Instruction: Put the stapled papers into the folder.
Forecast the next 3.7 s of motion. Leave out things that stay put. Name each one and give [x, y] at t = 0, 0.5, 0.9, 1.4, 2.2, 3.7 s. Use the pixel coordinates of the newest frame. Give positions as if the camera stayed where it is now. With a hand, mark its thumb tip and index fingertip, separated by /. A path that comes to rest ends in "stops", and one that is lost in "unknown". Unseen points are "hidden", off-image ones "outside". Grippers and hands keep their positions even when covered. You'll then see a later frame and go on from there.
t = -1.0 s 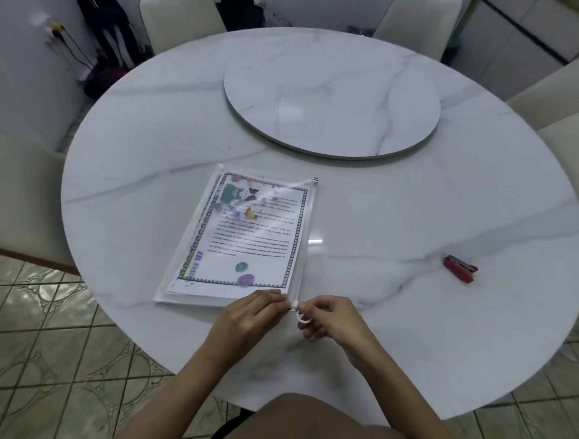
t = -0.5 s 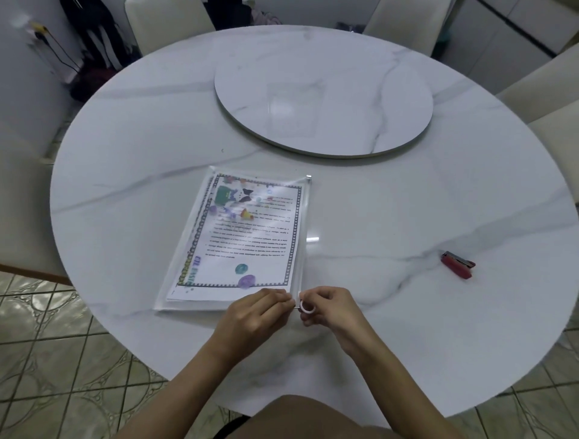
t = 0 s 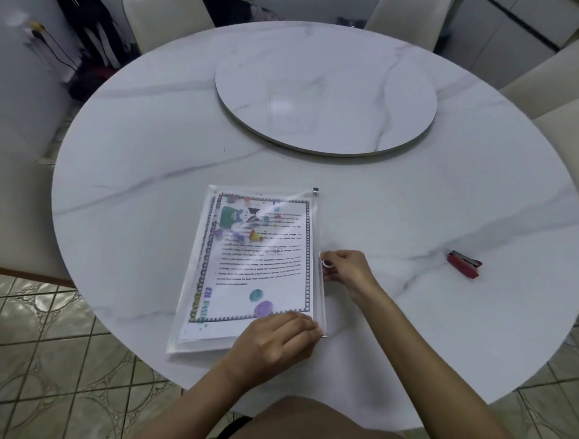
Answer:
clear zip folder with papers: [254, 265] [269, 268] [290, 266] [277, 258] [338, 258] [353, 271]
small red stapler: [464, 264] [464, 264] [464, 264] [464, 264] [464, 264] [364, 283]
left hand: [318, 334]/[316, 331] [325, 346]/[326, 340] [339, 347]/[340, 343] [339, 341]/[337, 341] [275, 249]/[274, 246] [311, 308]/[295, 275]
right hand: [322, 255]/[320, 263] [340, 218]/[342, 224] [364, 202]/[363, 205] [330, 251]/[325, 242] [391, 243]/[383, 233] [348, 285]/[350, 272]

